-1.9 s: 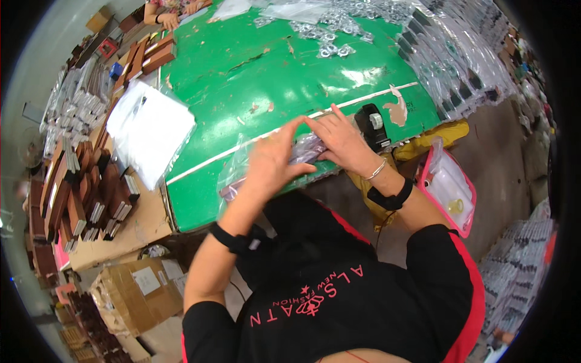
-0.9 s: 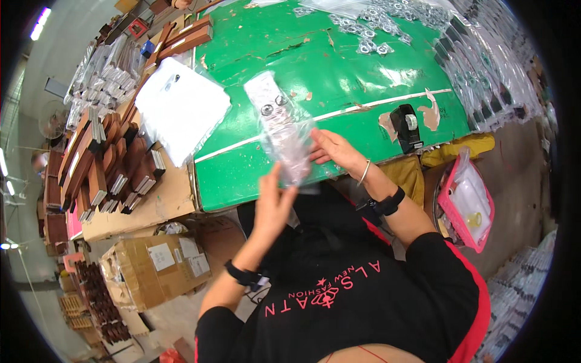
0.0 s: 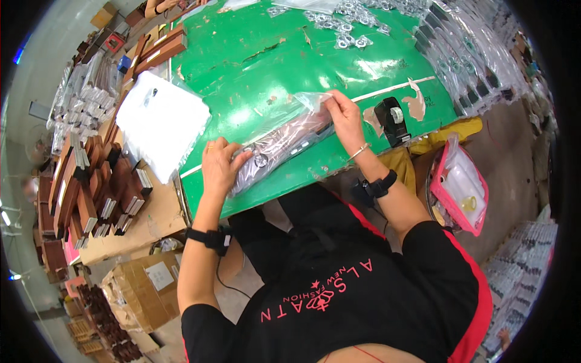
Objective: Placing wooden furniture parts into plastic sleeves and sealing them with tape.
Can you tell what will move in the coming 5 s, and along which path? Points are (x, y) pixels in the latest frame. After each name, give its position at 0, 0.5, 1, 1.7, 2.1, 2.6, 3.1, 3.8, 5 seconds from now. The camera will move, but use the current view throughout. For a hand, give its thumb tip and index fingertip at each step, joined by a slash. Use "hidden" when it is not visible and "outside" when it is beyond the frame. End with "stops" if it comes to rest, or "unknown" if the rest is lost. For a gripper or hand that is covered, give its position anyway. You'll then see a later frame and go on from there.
left hand: (251, 160)/(237, 137) (268, 127)/(265, 129) (263, 125)/(262, 134) (260, 120)/(267, 129) (251, 117)/(255, 110) (261, 122)/(263, 117) (284, 139)/(277, 134) (275, 127)/(273, 131) (266, 132)/(260, 141)
right hand: (326, 98)/(323, 100) (313, 120)/(314, 111) (305, 103)/(305, 104) (304, 83)/(313, 110) (317, 88)/(312, 81) (326, 126)/(322, 114) (324, 114)/(326, 115) (313, 105)/(316, 106) (310, 103)/(312, 103)

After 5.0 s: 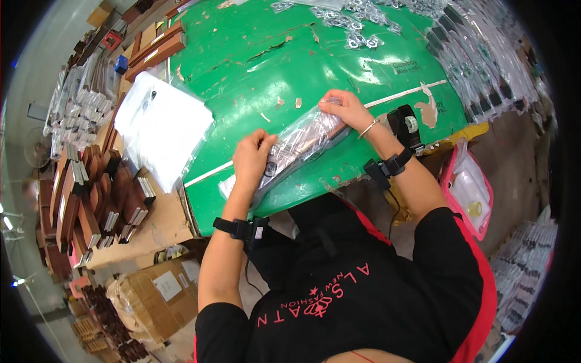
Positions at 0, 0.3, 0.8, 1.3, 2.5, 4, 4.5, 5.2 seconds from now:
wooden parts in clear plastic sleeve: (289, 150) (290, 149) (290, 150) (286, 137) (290, 141) (291, 141) stops
left hand: (275, 137)/(269, 146) (275, 138)/(268, 146) (271, 139)/(263, 146) (291, 153)/(281, 125) (264, 151)/(253, 155) (316, 133)/(321, 109) stops
right hand: (321, 106)/(322, 106) (315, 112)/(319, 107) (305, 114)/(312, 112) (322, 106)/(328, 107) (336, 111)/(339, 111) (404, 134)/(418, 121) (402, 135)/(416, 123) (416, 156)/(415, 156)

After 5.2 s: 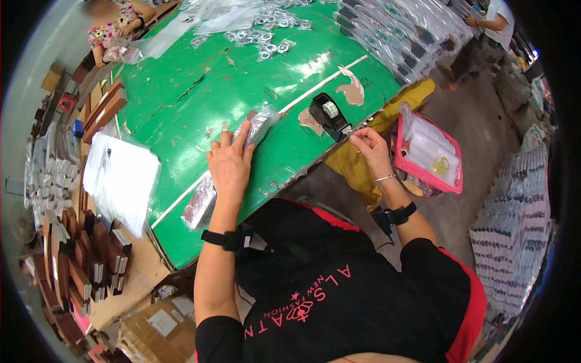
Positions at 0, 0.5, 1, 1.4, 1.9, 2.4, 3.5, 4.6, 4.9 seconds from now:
right hand: (352, 137)/(353, 137) (279, 138)/(282, 137) (251, 114)/(258, 113) (253, 113)/(262, 115) (252, 115)/(262, 114) (248, 112)/(261, 110) (262, 120)/(270, 114) (258, 103)/(261, 97) (256, 104)/(261, 99)

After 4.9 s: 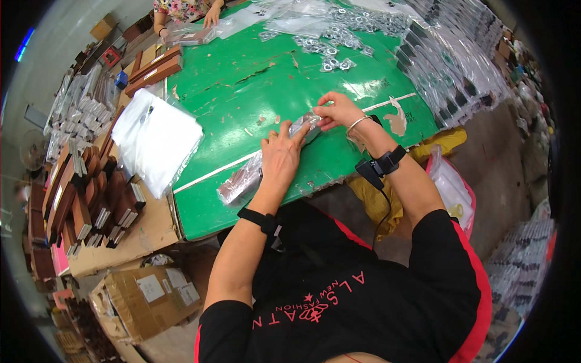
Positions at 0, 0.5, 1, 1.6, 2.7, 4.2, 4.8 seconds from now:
wooden parts in clear plastic sleeve: (268, 160) (269, 159) (271, 158) (265, 161) (280, 150) (278, 159) (284, 164)
left hand: (301, 141)/(308, 124) (304, 139)/(306, 124) (302, 139)/(298, 126) (297, 132)/(279, 109) (271, 151)/(259, 147) (278, 159)/(267, 147) (289, 163)/(284, 146)
right hand: (313, 109)/(318, 106) (316, 125)/(323, 122) (315, 130)/(322, 125) (306, 145)/(290, 122) (373, 151)/(388, 137) (310, 157)/(312, 157) (290, 148)/(298, 148)

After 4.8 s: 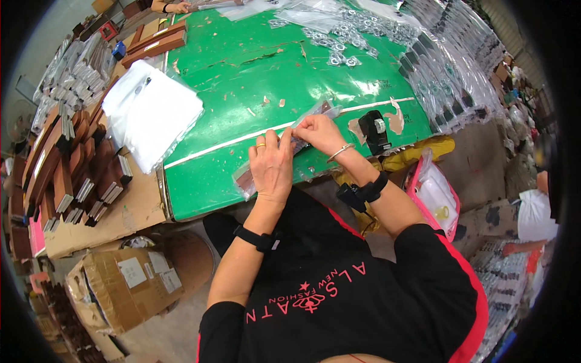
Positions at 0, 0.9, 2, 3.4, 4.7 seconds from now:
wooden parts in clear plastic sleeve: (284, 147) (277, 130) (287, 112) (413, 85) hidden
left hand: (291, 146)/(288, 129) (272, 133)/(267, 124) (275, 103)/(286, 105) (163, 202)/(152, 186) (53, 301)/(52, 296)
right hand: (292, 132)/(298, 134) (283, 136)/(296, 132) (333, 156)/(324, 133) (409, 95)/(411, 82) (239, 154)/(230, 148)

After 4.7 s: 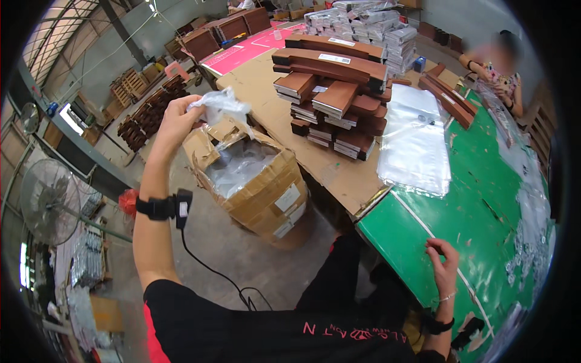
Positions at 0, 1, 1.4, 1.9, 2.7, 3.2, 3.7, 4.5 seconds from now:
bluish bubble wrap sheet: (222, 105) (432, 256) (441, 258) (437, 250) (447, 259) (447, 259) (447, 259) (442, 250)
bunch of brown wooden parts with label: (329, 66) (329, 66) (329, 66) (329, 66) (329, 66) (344, 70) (466, 217) (433, 255)
left hand: (204, 111)/(207, 108) (396, 227)/(400, 211) (424, 260)/(438, 244) (407, 266)/(422, 234) (369, 86)/(371, 96) (381, 83)/(378, 93) (430, 270)/(422, 256) (389, 280)/(404, 274)
right hand: (429, 251)/(430, 240) (430, 246)/(427, 243) (443, 255)/(446, 254) (441, 249)/(451, 234) (426, 258)/(434, 241) (425, 267)/(431, 253) (430, 239)/(463, 219) (425, 273)/(442, 246)

